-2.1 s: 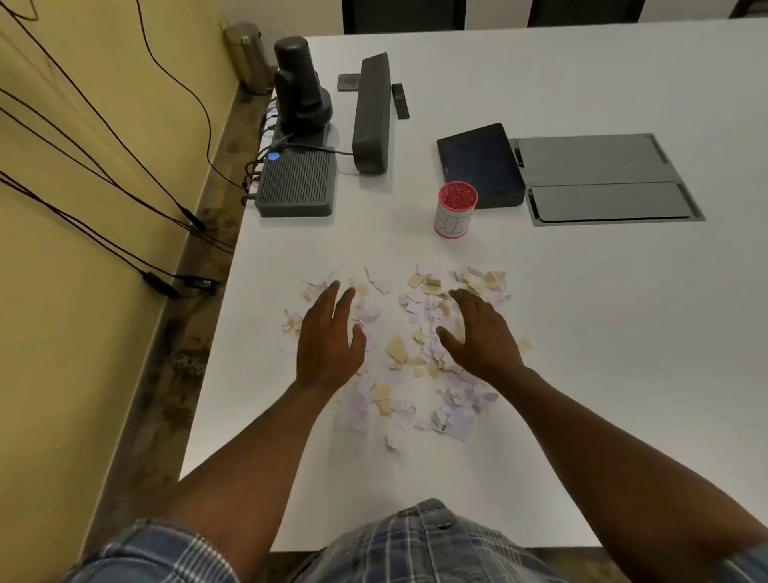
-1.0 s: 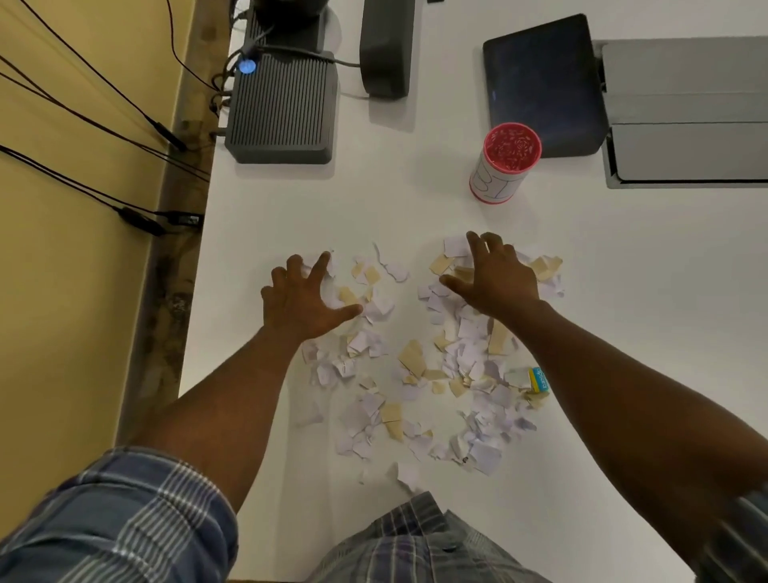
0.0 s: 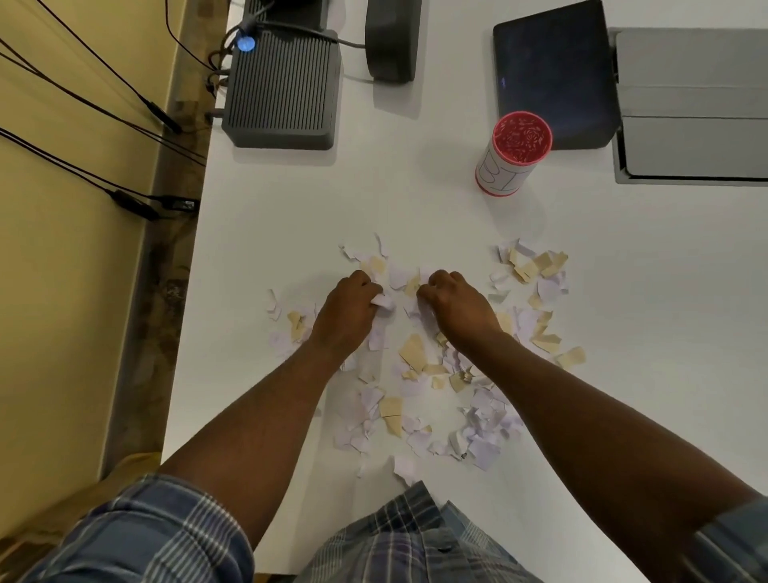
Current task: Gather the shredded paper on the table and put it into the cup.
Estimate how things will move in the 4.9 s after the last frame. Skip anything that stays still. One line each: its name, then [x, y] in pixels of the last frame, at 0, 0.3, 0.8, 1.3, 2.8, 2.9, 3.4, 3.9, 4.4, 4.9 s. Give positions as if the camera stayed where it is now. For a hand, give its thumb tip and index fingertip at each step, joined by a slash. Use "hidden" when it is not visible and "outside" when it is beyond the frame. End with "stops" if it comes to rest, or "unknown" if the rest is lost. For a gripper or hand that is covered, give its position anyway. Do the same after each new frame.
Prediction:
shredded white and yellow paper: [418, 351] [419, 348] [448, 349] [488, 346] [444, 354] [446, 354] [444, 356] [443, 360] [457, 362] [481, 364]
left hand: [373, 296]/[380, 295] [370, 291]/[373, 282] [432, 221]/[430, 214] [529, 126]/[526, 122] [411, 291]/[376, 240] [419, 291]/[381, 237] [427, 306]/[435, 274] [412, 290]/[422, 290] [448, 205]/[446, 198] [531, 127]/[529, 115]
right hand: [435, 301]/[426, 292] [451, 287]/[437, 282] [518, 219]/[514, 208] [587, 134]/[588, 123] [519, 261]/[554, 235] [516, 270]/[552, 242] [464, 298]/[466, 264] [475, 295]/[466, 293] [538, 206]/[530, 197] [591, 157]/[592, 153]

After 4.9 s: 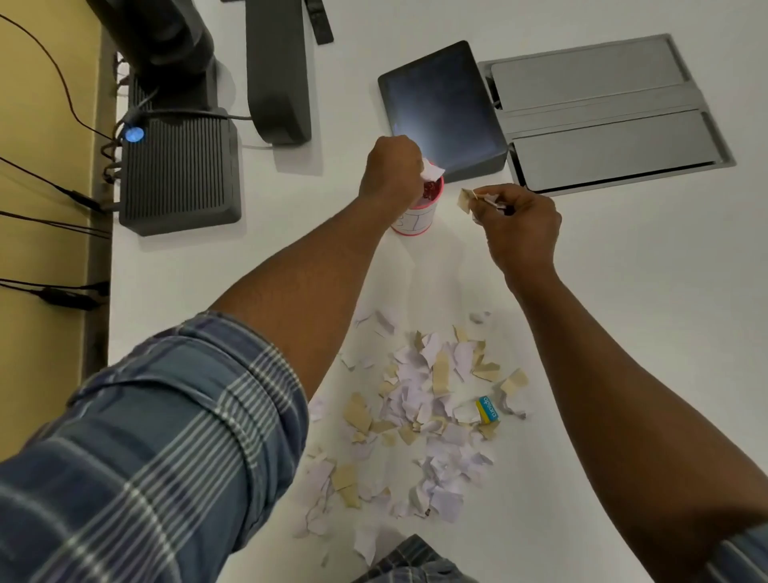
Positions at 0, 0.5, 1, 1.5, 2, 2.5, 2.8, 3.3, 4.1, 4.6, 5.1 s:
shredded white and yellow paper: [414, 421] [407, 418] [401, 421] [386, 432] [372, 436] [375, 431] [378, 422] [378, 417] [383, 407] [405, 225] [434, 181]
left hand: [418, 173]/[415, 162] [384, 183]/[388, 160] [353, 303]/[353, 284] [287, 394]/[284, 364] [261, 466]/[227, 422] [299, 462]/[244, 409] [309, 448]/[260, 393] [336, 425]/[332, 383] [346, 365]/[349, 364] [387, 216]/[383, 210] [424, 162]/[414, 152]
right hand: [472, 196]/[473, 192] [439, 161]/[438, 161] [404, 181]/[424, 168] [462, 338]/[481, 312] [470, 429]/[509, 377] [459, 432]/[505, 372] [445, 425]/[499, 372] [419, 400]/[412, 381] [424, 353]/[409, 347] [437, 236]/[429, 221] [438, 188]/[438, 176]

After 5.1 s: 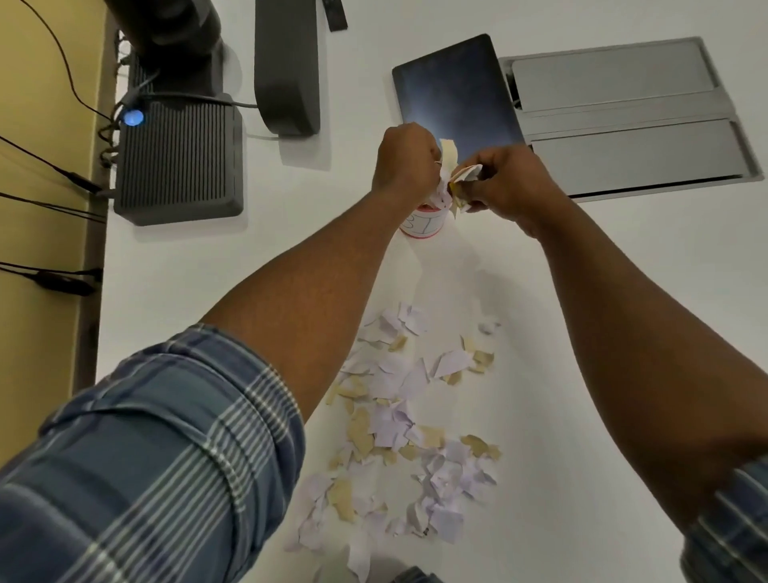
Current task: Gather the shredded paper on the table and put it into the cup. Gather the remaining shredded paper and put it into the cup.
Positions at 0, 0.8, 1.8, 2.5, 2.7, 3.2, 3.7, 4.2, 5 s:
shredded white and yellow paper: [450, 183] [395, 422] [392, 424] [388, 431] [389, 428] [387, 426] [393, 425] [389, 443] [380, 451]
left hand: [440, 162]/[430, 151] [343, 236]/[351, 218] [331, 315]/[328, 305] [263, 376]/[223, 342] [257, 376]/[210, 342] [356, 391]/[325, 329] [388, 384]/[366, 320] [348, 431]/[346, 394] [275, 533]/[241, 470]
right hand: [454, 190]/[454, 178] [435, 197]/[428, 192] [380, 206]/[413, 184] [477, 336]/[511, 305] [465, 359]/[495, 318] [395, 358]/[422, 303] [380, 339]/[383, 311] [424, 394]/[415, 370] [443, 532]/[496, 470]

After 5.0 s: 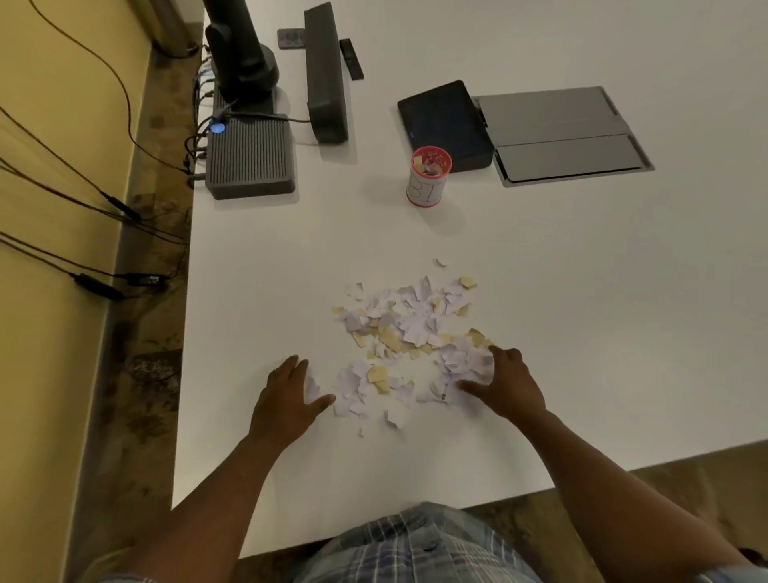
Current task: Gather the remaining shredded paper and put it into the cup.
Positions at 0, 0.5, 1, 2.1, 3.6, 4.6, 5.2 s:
shredded white and yellow paper: [406, 343] [403, 343] [399, 331] [399, 341] [407, 171] [400, 342] [400, 338]
left hand: [332, 396]/[302, 360] [390, 428]/[348, 364] [374, 333]/[363, 305] [377, 322]/[381, 317] [399, 164]/[395, 166] [443, 177]/[437, 168] [454, 176]/[446, 161]
right hand: [456, 385]/[491, 350] [436, 403]/[449, 335] [429, 328]/[424, 310] [432, 317]/[428, 319] [429, 161]/[433, 159] [478, 207]/[477, 201] [461, 215]/[462, 207]

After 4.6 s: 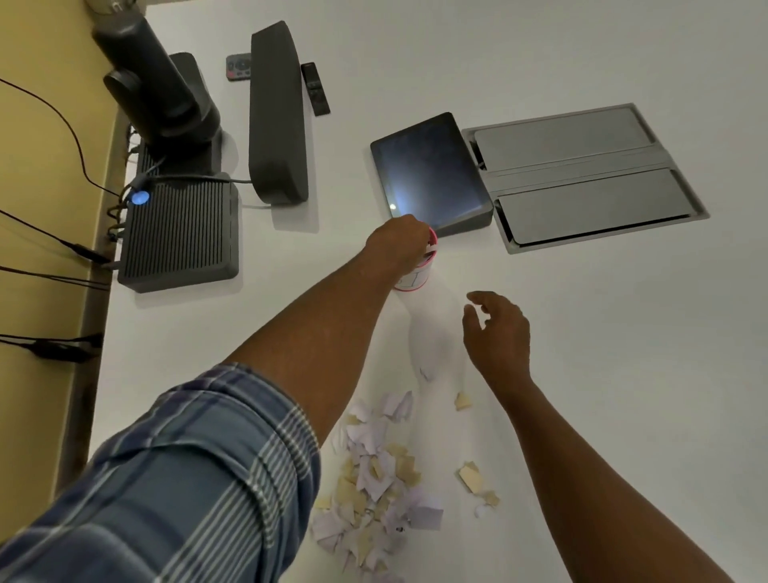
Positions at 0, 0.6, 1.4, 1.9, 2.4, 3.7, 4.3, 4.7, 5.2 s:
shredded white and yellow paper: [374, 481] [373, 484] [373, 484] [373, 484] [377, 480] [374, 511] [373, 516] [370, 504] [372, 483]
left hand: [423, 261]/[416, 244] [436, 270]/[426, 241] [378, 325]/[359, 291] [299, 454]/[278, 411] [348, 451]/[348, 411] outside outside outside/[331, 539] [350, 520]/[320, 454]
right hand: [471, 308]/[471, 295] [448, 319]/[450, 303] [465, 364]/[466, 348] [437, 430]/[440, 406] [427, 401]/[440, 365] [459, 527]/[448, 492] outside/[476, 514] outside/[404, 510] [420, 468]/[444, 432]

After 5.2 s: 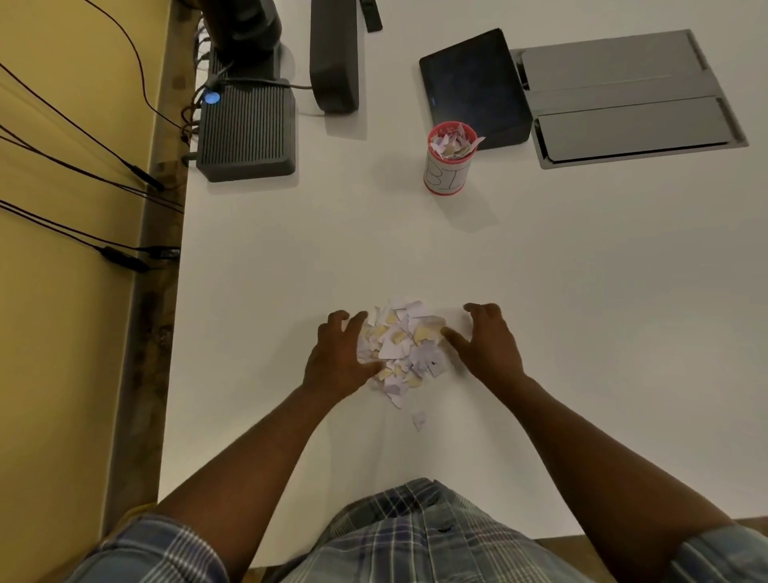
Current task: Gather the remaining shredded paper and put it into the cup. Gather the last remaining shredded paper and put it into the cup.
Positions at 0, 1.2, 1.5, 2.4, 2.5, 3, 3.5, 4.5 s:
shredded white and yellow paper: [402, 346] [402, 330] [404, 293] [456, 123] [455, 130] [455, 137] [439, 141] [408, 344]
left hand: [384, 363]/[362, 314] [381, 316]/[380, 307] [394, 279]/[391, 267] [449, 117]/[441, 116] [452, 119]/[446, 124] [463, 150]/[445, 118] [403, 161]/[406, 136] [402, 259]/[422, 229]
right hand: [444, 330]/[467, 309] [435, 320]/[435, 320] [449, 277]/[454, 278] [472, 120]/[471, 130] [464, 128]/[464, 136] [453, 135]/[463, 125] [442, 162]/[444, 130] [453, 149]/[449, 129]

